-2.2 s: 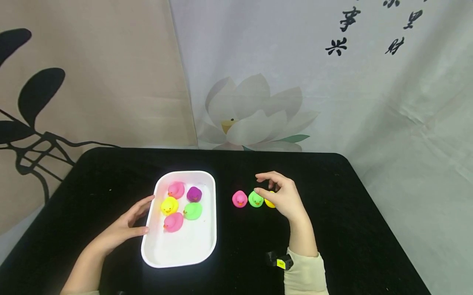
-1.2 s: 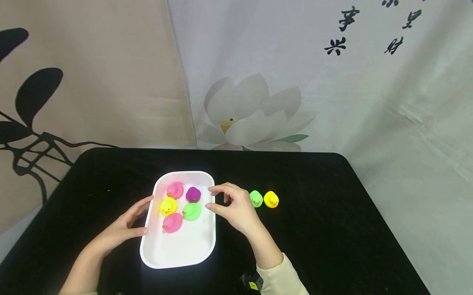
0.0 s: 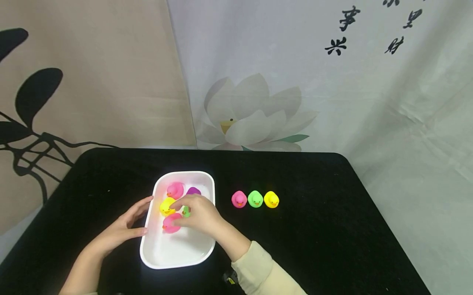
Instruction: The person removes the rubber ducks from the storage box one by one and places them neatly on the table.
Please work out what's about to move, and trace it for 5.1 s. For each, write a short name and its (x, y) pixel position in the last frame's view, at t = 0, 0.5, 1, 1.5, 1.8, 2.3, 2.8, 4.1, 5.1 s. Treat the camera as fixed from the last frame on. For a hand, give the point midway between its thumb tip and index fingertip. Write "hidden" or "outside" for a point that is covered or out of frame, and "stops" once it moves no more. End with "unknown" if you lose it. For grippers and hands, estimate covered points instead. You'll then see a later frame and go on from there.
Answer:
pink rubber duck: (172, 223) (172, 223) (172, 223) (172, 223) (172, 222) (175, 217) (188, 209) (237, 194) (274, 186)
right hand: (167, 215) (163, 217) (162, 220) (162, 220) (161, 219) (164, 216) (178, 212) (230, 195) (270, 186)

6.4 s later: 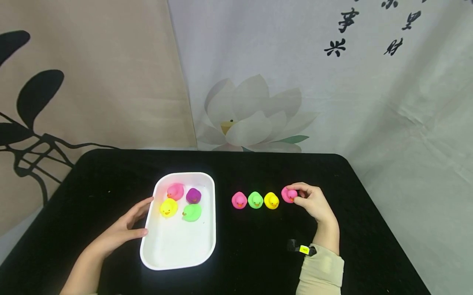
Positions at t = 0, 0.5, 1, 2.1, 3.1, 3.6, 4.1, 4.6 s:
right hand: (286, 193) (285, 196) (284, 198) (284, 192) (246, 182) (215, 192) (192, 205) (183, 208)

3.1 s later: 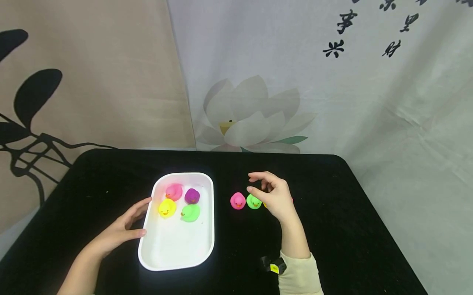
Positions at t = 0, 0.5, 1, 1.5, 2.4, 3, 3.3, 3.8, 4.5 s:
green rubber duck: (191, 213) (191, 213) (191, 213) (191, 213) (190, 212) (190, 211) (191, 207) (197, 203) (214, 199)
right hand: (245, 183) (213, 192) (191, 205) (182, 209) (180, 210) (178, 209) (181, 206) (188, 203) (207, 200)

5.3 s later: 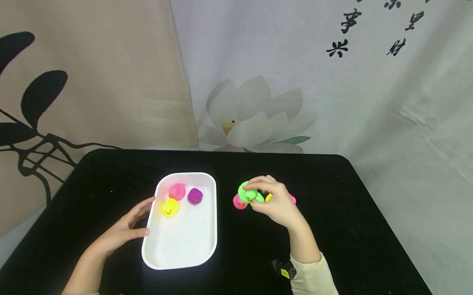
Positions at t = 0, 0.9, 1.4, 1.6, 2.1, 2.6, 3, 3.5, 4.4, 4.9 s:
green rubber duck: (248, 192) (284, 186) (299, 188) (303, 188) (308, 192) (307, 196) (306, 197) (304, 199) stops
right hand: (244, 196) (282, 190) (297, 190) (300, 189) (305, 193) (303, 196) (302, 198) (301, 200) (301, 199) (298, 189)

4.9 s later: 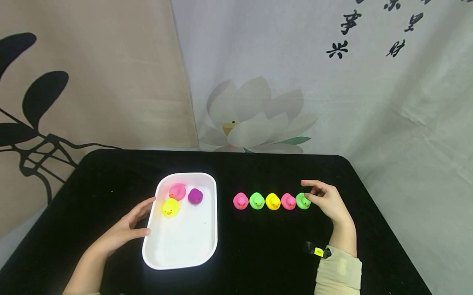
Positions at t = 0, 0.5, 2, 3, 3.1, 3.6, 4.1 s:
right hand: (299, 189) (285, 180) (197, 198) (167, 204) (166, 204) stops

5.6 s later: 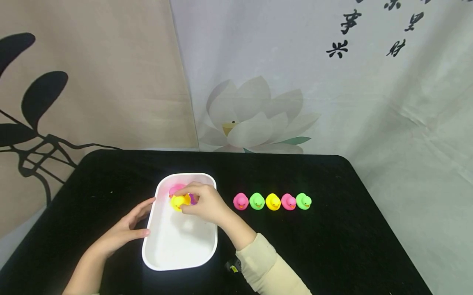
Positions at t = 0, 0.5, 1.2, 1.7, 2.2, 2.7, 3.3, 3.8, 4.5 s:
yellow rubber duck: (180, 202) (193, 200) (226, 194) (252, 188) (277, 183) (296, 183) (314, 188) (320, 191) (321, 196)
right hand: (174, 201) (189, 199) (222, 195) (251, 189) (277, 185) (296, 185) (314, 189) (320, 191) (321, 196)

